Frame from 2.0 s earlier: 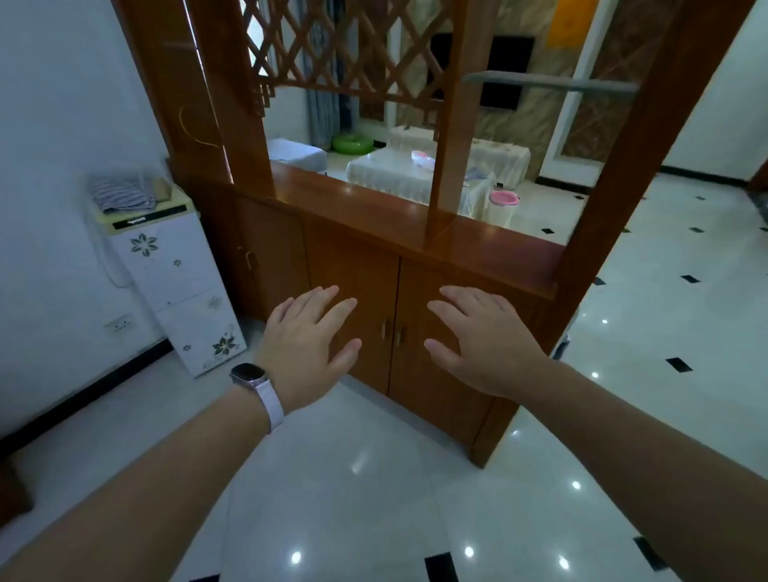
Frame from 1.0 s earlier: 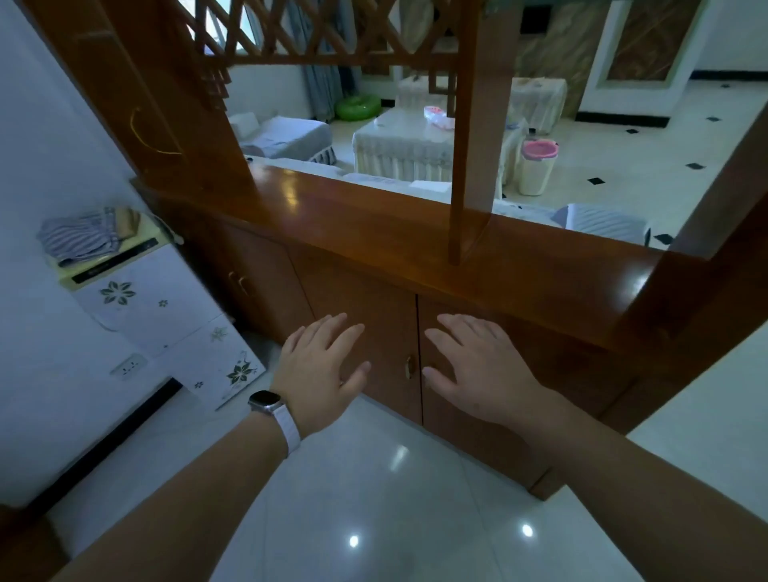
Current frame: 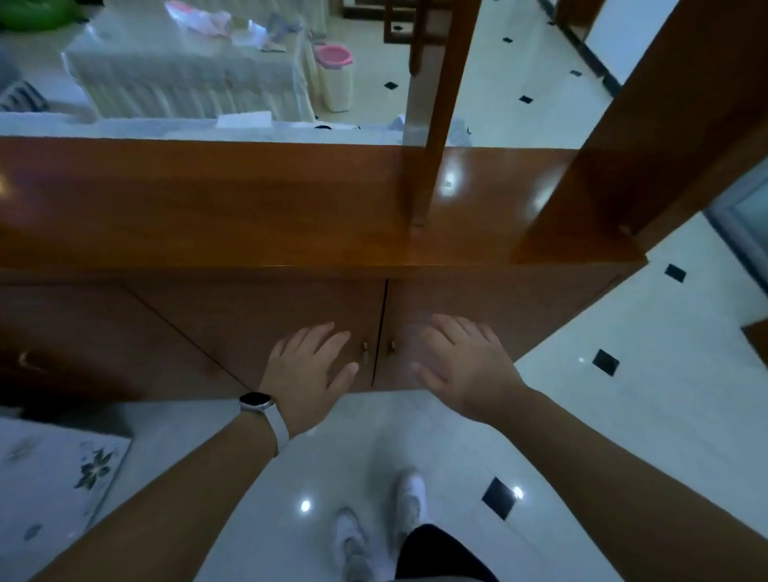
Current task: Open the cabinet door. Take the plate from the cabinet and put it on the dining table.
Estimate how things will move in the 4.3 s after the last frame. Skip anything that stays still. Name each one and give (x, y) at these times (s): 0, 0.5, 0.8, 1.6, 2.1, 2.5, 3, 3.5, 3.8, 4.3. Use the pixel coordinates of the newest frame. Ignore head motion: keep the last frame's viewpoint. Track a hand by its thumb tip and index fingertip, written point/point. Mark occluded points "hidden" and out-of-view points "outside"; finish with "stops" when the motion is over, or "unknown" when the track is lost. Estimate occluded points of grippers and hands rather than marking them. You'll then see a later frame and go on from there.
left wooden cabinet door: (282, 336) (282, 336) (282, 336) (280, 342) (277, 358) (274, 364) (241, 387) (236, 367) (224, 374) (201, 388)
right wooden cabinet door: (474, 330) (474, 330) (474, 330) (484, 331) (497, 355) (510, 357) (540, 377) (534, 368) (539, 371) (541, 394)
left hand: (352, 363)/(345, 338) (367, 364)/(360, 351) (369, 352)/(365, 350) (373, 388)/(367, 375) (355, 443)/(350, 434) (351, 458)/(335, 461) (336, 471)/(312, 477) (303, 486)/(248, 452) (263, 517)/(252, 466) (281, 562)/(284, 510)
right hand: (417, 362)/(424, 337) (395, 362)/(401, 349) (391, 356)/(399, 349) (391, 387)/(395, 374) (401, 429)/(413, 418) (412, 442)/(431, 443) (453, 473)/(464, 481) (548, 505)/(587, 474) (612, 531)/(657, 498) (638, 559)/(650, 509)

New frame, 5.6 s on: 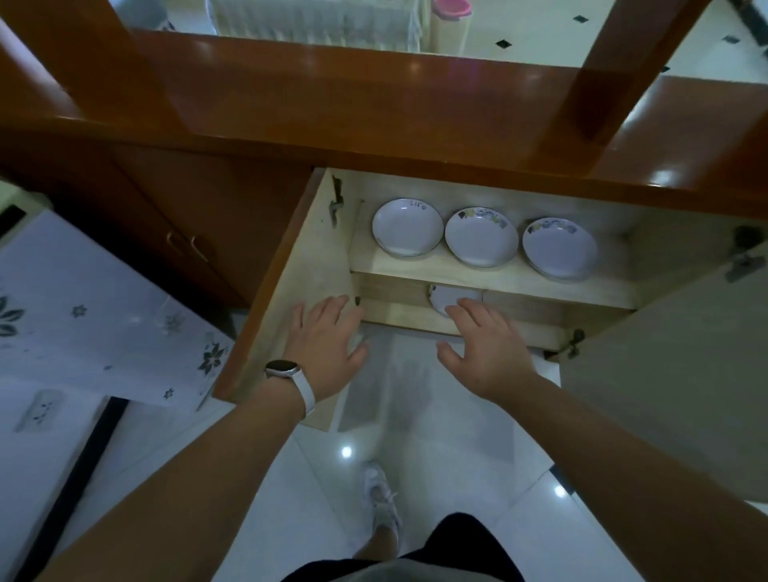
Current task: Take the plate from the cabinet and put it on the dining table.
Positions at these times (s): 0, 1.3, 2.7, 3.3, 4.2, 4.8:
white plate with "Life" lettering and cartoon cats: (407, 228) (407, 228) (422, 245) (462, 281) outside outside
left hand: (364, 342)/(360, 309) (396, 268)/(382, 254) (394, 265)/(386, 245) (417, 289)/(422, 251) (721, 362)/(747, 297) outside
right hand: (444, 345)/(452, 316) (415, 266)/(426, 258) (447, 273)/(447, 250) (505, 318)/(500, 292) outside outside

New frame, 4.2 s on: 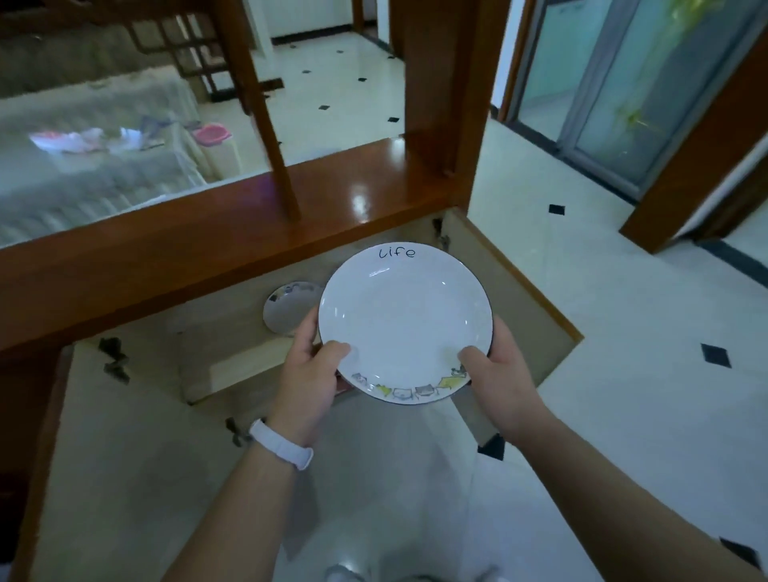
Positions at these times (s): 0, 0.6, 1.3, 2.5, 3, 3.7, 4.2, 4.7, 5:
white plate with "Life" lettering and cartoon cats: (406, 322) outside outside hidden hidden hidden hidden hidden hidden
left hand: (346, 347)/(340, 301) (698, 337)/(708, 285) outside unknown
right hand: (465, 356)/(455, 317) outside outside unknown

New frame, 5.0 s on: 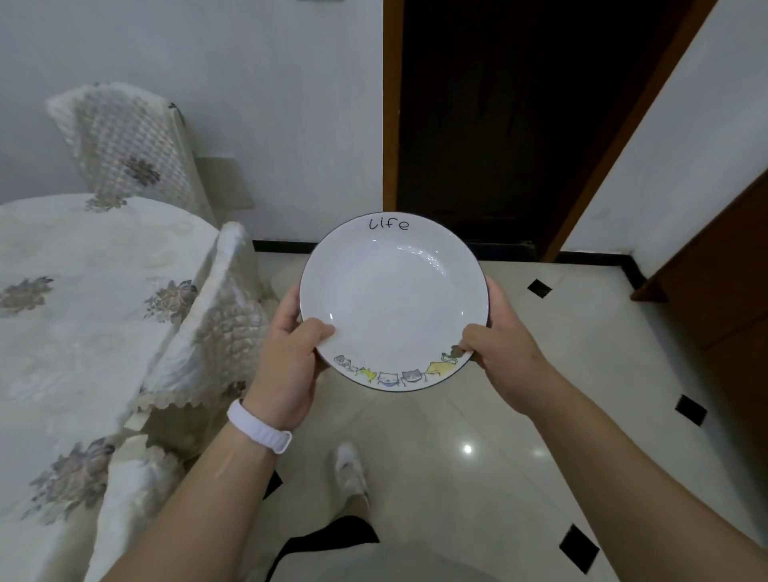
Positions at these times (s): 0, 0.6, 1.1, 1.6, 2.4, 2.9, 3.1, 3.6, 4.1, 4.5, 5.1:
white plate with "Life" lettering and cartoon cats: (394, 301) (324, 157) (269, 142) (276, 85) (203, 86) (113, 80) (83, 91) (23, 120) (16, 163) (13, 202) (20, 222)
left hand: (328, 335)/(329, 273) (281, 184)/(281, 144) (232, 163)/(224, 136) (251, 99)/(239, 78) (185, 102)/(164, 87) (94, 94)/(68, 79) (68, 106)/(39, 95) (25, 131)/outside (31, 177)/outside (34, 220)/outside (38, 231)/(7, 234)
right hand: (459, 341)/(452, 277) (372, 190)/(363, 132) (313, 165)/(301, 118) (311, 98)/(300, 75) (237, 89)/(221, 74) (153, 82)/(129, 70) (122, 89)/(96, 81) (55, 113)/(20, 114) (41, 151)/(3, 154) (36, 186)/(1, 193) (42, 204)/(11, 215)

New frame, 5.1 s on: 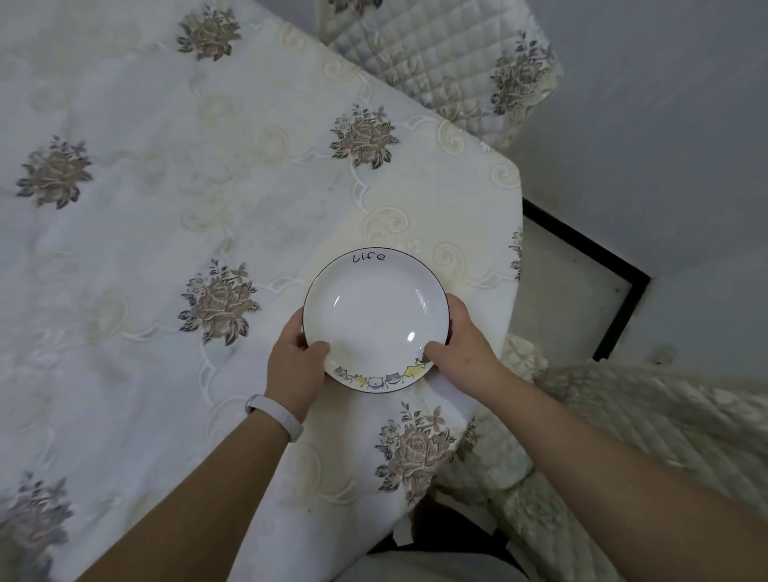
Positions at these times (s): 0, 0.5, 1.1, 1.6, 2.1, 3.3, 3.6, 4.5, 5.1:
left hand: (323, 349)/(328, 306) (313, 350)/(307, 320) (259, 454)/(239, 406) outside outside unknown
right hand: (426, 352)/(432, 297) (435, 341)/(437, 303) (431, 357)/(422, 308) outside/(233, 511) outside outside outside unknown

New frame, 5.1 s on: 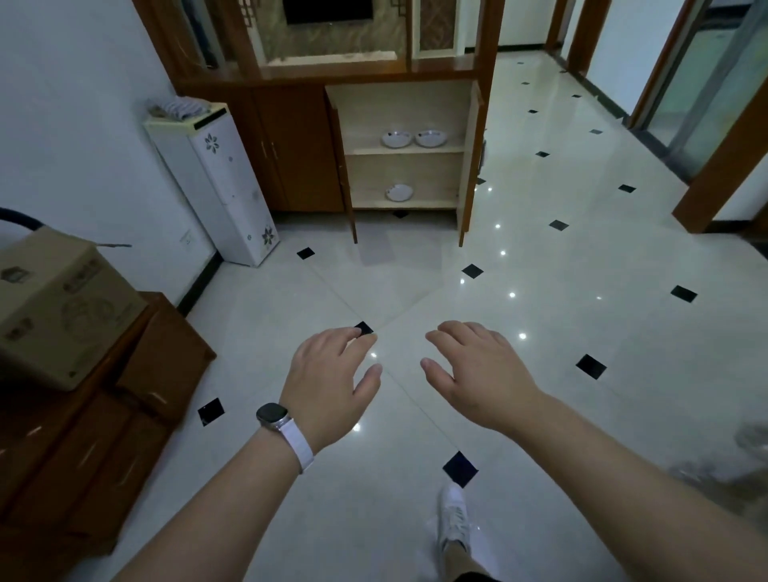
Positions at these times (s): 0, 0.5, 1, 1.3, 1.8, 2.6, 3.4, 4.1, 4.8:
left hand: (373, 367)/(367, 347) (433, 232)/(424, 224) (409, 182)/(407, 176) (371, 152)/(371, 151) (363, 134)/(363, 136) (401, 89)/(399, 90) (393, 84)/(393, 88) (385, 98)/(383, 105) (387, 139)/(384, 141)
right hand: (427, 360)/(431, 338) (469, 225)/(470, 218) (439, 172)/(444, 172) (401, 138)/(408, 143) (387, 120)/(394, 126) (421, 80)/(425, 85) (405, 78)/(410, 83) (400, 96)/(402, 102) (410, 138)/(411, 141)

